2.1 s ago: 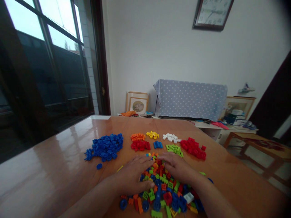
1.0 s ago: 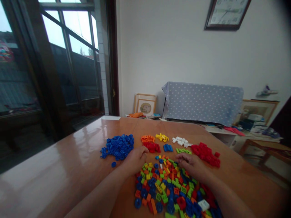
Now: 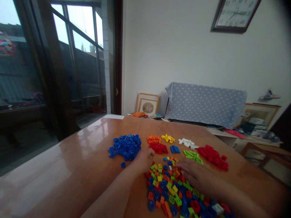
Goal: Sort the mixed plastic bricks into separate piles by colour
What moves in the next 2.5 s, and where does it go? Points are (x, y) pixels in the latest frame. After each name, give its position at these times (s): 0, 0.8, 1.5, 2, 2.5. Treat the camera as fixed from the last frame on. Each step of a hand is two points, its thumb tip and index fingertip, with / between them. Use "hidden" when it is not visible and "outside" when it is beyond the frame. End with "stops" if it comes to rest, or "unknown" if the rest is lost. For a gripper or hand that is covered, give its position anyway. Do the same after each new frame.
left hand: (152, 156)/(155, 158) (154, 160)/(159, 163) (147, 150)/(149, 149) stops
right hand: (183, 172)/(174, 167) (176, 167)/(167, 165) (157, 140)/(155, 143) (154, 141)/(155, 144) (154, 143)/(155, 146)

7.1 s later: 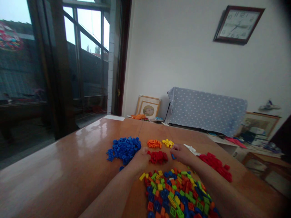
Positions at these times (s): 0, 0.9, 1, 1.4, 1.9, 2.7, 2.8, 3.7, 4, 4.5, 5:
small orange brick: hidden hidden hidden hidden hidden hidden hidden (180, 180) (185, 172) (154, 143) hidden
small orange brick: hidden hidden hidden hidden hidden (193, 179) (193, 179) (184, 174) (187, 171) (192, 165) (196, 160)
left hand: (155, 156)/(156, 151) (159, 166)/(160, 167) (162, 167)/(162, 169) (170, 172)/(171, 174) (176, 178)/(177, 180) (176, 176)/(177, 180) (176, 177)/(176, 180) (185, 184)/(188, 174) (188, 177)/(191, 169) (158, 149)/(158, 144) (148, 146)/(149, 144)
right hand: (172, 151)/(173, 155) (196, 177)/(195, 179) (194, 178)/(194, 180) (192, 185)/(191, 182) (194, 186)/(191, 183) (197, 178)/(195, 179) (199, 183)/(195, 182) (188, 175)/(188, 178) (188, 175)/(186, 173) (194, 166)/(194, 166) (197, 162)/(196, 163)

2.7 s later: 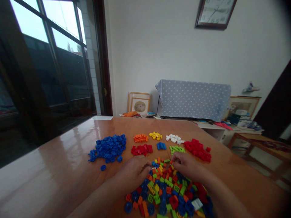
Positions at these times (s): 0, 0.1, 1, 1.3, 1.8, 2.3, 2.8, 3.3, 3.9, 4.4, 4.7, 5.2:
small orange brick: hidden hidden (155, 170) (159, 161) (134, 138) hidden hidden hidden hidden hidden hidden hidden
small orange brick: (172, 167) (172, 166) (160, 163) (162, 160) (167, 154) (172, 148) (172, 148) (171, 148) (168, 149) (133, 134) hidden hidden
left hand: (151, 167)/(153, 170) (151, 167)/(152, 171) (158, 173)/(163, 162) (161, 166)/(164, 158) (137, 143)/(138, 139) (131, 142)/(133, 140) (130, 138)/(131, 139) (136, 137)/(137, 136) (169, 150)/(169, 149) (133, 138)/(134, 137) (135, 139)/(136, 138) (135, 139)/(136, 138)
right hand: (175, 164)/(174, 166) (177, 169)/(174, 168) (163, 164)/(164, 167) (161, 164)/(161, 162) (169, 154)/(170, 154) (173, 150)/(172, 151) (173, 150)/(172, 150) (172, 150)/(173, 151) (173, 149)/(172, 153) (175, 147)/(174, 152) stops

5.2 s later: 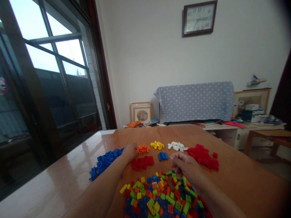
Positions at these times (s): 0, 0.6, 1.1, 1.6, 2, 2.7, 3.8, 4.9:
small orange brick: hidden hidden hidden (162, 174) (157, 165) (155, 165) (161, 167) (163, 167)
left hand: (135, 151)/(136, 150) (144, 160)/(145, 160) (162, 173)/(160, 170) (162, 179)/(162, 177) (157, 169)/(158, 167) (155, 168)/(156, 165) (166, 171)/(166, 166) (165, 167)/(165, 168)
right hand: (172, 157)/(173, 163) (172, 165)/(170, 165) (178, 170)/(175, 169) (174, 172)/(170, 169) (174, 176)/(164, 165) (171, 181)/(169, 182) (165, 168)/(163, 166) (167, 167)/(164, 167)

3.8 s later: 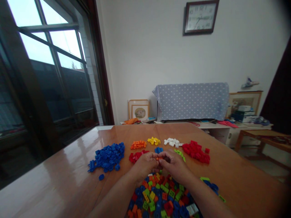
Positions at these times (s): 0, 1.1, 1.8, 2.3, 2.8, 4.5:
small orange brick: (157, 159) (159, 160) (139, 143) (138, 143) hidden hidden
left hand: (162, 163)/(162, 159) (161, 159)/(161, 160) (140, 140)/(138, 141) (139, 145)/(138, 145) (141, 146)/(141, 145) (142, 146)/(142, 148)
right hand: (161, 160)/(159, 159) (163, 160)/(160, 160) (167, 153)/(164, 155) (170, 152)/(166, 155) (171, 150)/(169, 154) (171, 150)/(169, 154)

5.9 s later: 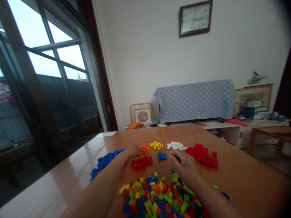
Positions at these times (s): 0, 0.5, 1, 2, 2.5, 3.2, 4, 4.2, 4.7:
left hand: (142, 150)/(141, 154) (144, 158)/(144, 159) outside/(160, 186) (143, 195)/(150, 190) (134, 178)/(138, 179) (130, 181)/(132, 183) (146, 201)/(150, 194) (148, 197)/(150, 192) (152, 179)/(147, 189)
right hand: (173, 156)/(170, 160) (172, 163)/(170, 165) (170, 211)/(166, 196) (161, 187)/(157, 187) (161, 188)/(157, 185) (161, 190)/(152, 184) (164, 191)/(161, 189) (162, 189)/(157, 187) (155, 182)/(154, 182)

